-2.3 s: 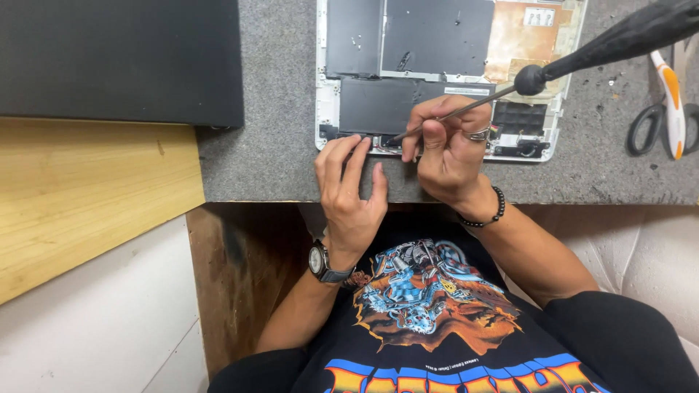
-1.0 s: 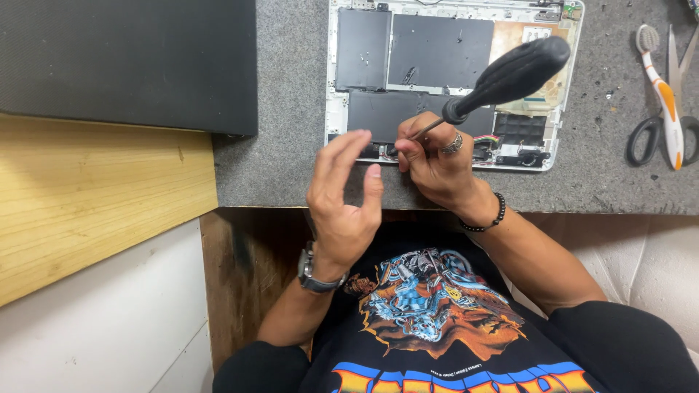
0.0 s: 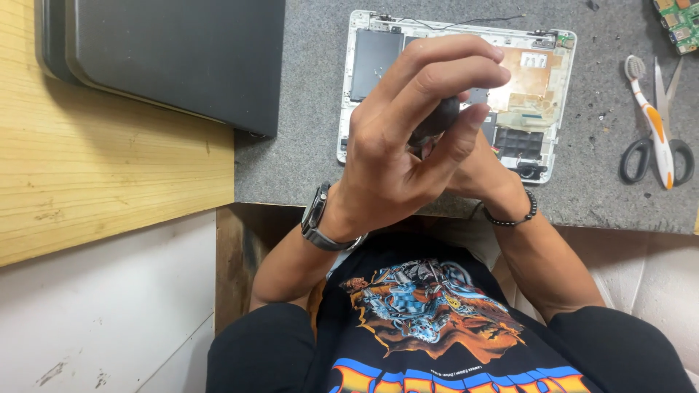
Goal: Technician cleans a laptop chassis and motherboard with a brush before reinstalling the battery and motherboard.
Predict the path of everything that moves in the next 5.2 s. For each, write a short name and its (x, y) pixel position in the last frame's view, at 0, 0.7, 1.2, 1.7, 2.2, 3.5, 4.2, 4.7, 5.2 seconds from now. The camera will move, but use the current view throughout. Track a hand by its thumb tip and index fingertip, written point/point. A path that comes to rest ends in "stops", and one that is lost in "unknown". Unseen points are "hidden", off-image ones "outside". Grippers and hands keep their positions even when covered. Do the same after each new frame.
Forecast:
long screwdriver with black handle: (435, 120) (435, 119) (595, 125) outside outside outside outside outside outside
left hand: (478, 104)/(497, 73) (500, 112)/(486, 87) (505, 121)/(519, 126) (446, 164)/(452, 103) (448, 167)/(446, 110) (558, 157)/(578, 135) (558, 159)/(567, 159) (521, 139)/(523, 132) (397, 80)/(398, 40)
right hand: (431, 150)/(435, 150) (419, 146)/(422, 146) (402, 157)/(407, 156) (639, 113)/(641, 117) (671, 143)/(662, 146) (690, 149)/(675, 149) (673, 164)/(657, 164) (610, 136)/(607, 136) outside

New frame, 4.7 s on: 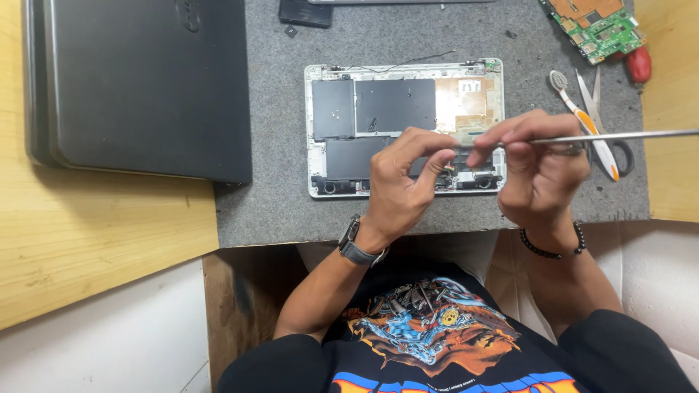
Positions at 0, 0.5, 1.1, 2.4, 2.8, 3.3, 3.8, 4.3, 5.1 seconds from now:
long screwdriver with black handle: (655, 133) outside outside outside outside outside outside outside (680, 41)
left hand: (452, 152)/(454, 145) (351, 115)/(346, 82) (351, 116)/(345, 79) outside outside outside outside outside (356, 110)/(340, 84)
right hand: (514, 139)/(516, 139) (376, 31)/(372, 39) (361, 38)/(355, 56) (353, 60)/(358, 61) (338, 66)/(342, 54) (334, 65)/(347, 60) (341, 64)/(342, 55) (342, 61)/(349, 62) (592, 59)/(597, 60)

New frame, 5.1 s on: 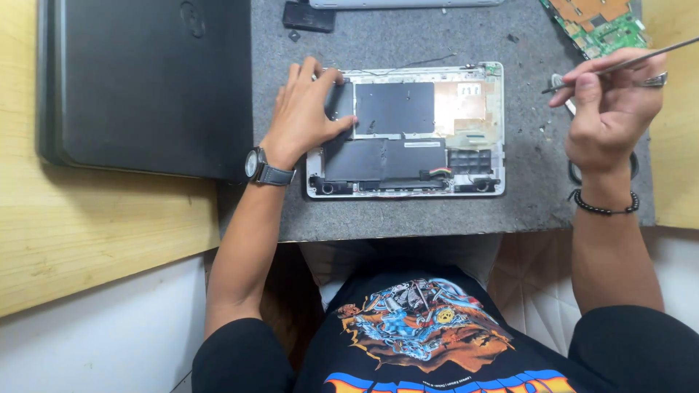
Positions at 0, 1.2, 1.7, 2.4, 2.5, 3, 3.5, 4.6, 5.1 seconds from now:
long screwdriver with black handle: (672, 48) (663, 132) (666, 107) outside outside outside outside (574, 167) (562, 166)
left hand: (351, 115)/(336, 89) (412, 192)/(406, 139) (448, 166)/(446, 145) (517, 156)/(520, 144) (521, 157)/(527, 147) (525, 156)/(530, 157) (524, 162)/(531, 165) (430, 187)/(433, 173) (430, 186)/(434, 173)
right hand: (584, 65)/(589, 67) (577, 116)/(585, 114) (579, 113)/(580, 118) (598, 124)/(601, 128) (608, 134)/(614, 136) (614, 149)/(621, 152) (602, 161)/(617, 163) (477, 176)/(482, 179) (468, 176)/(474, 180)

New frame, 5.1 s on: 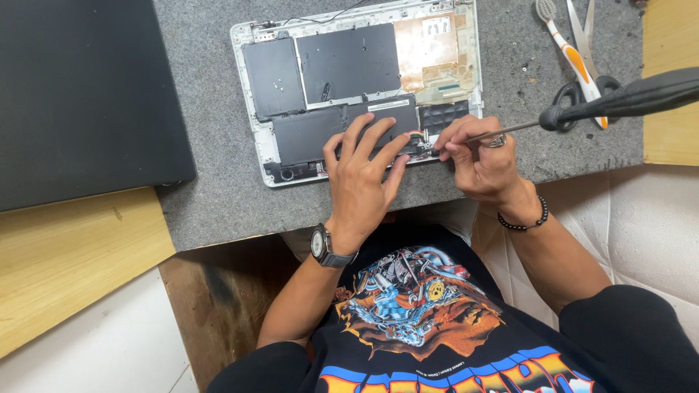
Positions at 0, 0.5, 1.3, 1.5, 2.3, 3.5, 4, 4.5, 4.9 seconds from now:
long screwdriver with black handle: (554, 118) (537, 110) (508, 105) (507, 114) hidden (475, 124) (475, 113) (477, 119) (508, 139)
left hand: (404, 155)/(408, 140) (405, 157)/(408, 140) (543, 131)/(580, 68) (551, 131)/(593, 86) (581, 131)/(614, 99) (568, 128)/(587, 60) (545, 105)/(564, 40) (529, 120)/(550, 68) (525, 154)/(575, 98)
right hand: (446, 139)/(454, 143) (437, 140)/(448, 140) (417, 145)/(426, 141) (420, 143)/(428, 140) (453, 162)/(458, 157) (477, 145)/(483, 138) (455, 124)/(462, 115) (436, 146)/(443, 143) (437, 154)/(428, 146)

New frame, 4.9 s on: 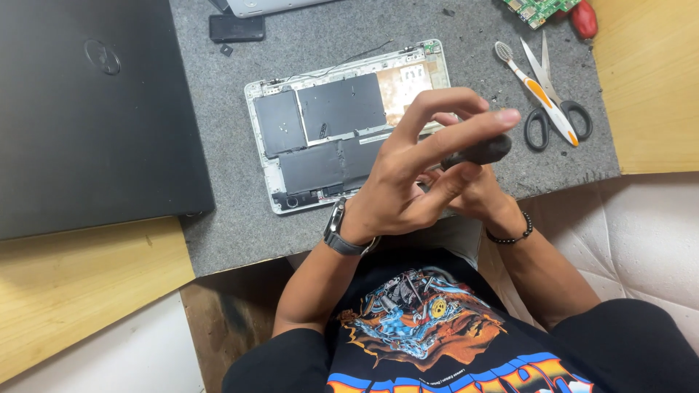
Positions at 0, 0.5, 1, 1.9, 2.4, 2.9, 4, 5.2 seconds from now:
long screwdriver with black handle: (464, 156) (520, 71) (474, 86) stops
white and orange toothbrush: (537, 92) (537, 92) (539, 92) (426, 200) (425, 202) (449, 212) (423, 172) (449, 215)
multicolored battery cable: hidden (411, 161) (386, 180) (384, 174) stops
left hand: (468, 164)/(496, 119) (410, 169)/(408, 165) (380, 191)/(387, 186) (375, 184)/(386, 185) (377, 186)/(385, 186) (376, 188)/(381, 189) stops
right hand: (419, 176)/(413, 170) (506, 119)/(500, 108) (545, 109)/(554, 97) (437, 227)/(425, 202) (444, 225)/(433, 201) (469, 235)/(452, 215) (433, 206)/(429, 184) (460, 245)/(462, 238)

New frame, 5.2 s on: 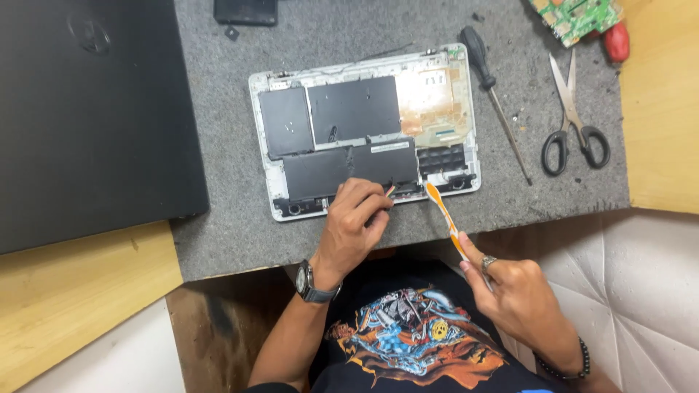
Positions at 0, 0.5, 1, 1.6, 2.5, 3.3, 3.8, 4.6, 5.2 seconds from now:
white and orange toothbrush: (454, 235) (444, 216) (432, 200) (449, 226) (435, 201) (479, 159) (472, 92) (477, 111) (438, 200)
right hand: (464, 266)/(466, 259) (455, 250)/(453, 228) (438, 240)/(453, 238) (457, 266)/(450, 224) (442, 241)/(443, 216) (484, 196)/(484, 162) (475, 133)/(486, 145) (478, 141)/(495, 164) (446, 229)/(463, 244)

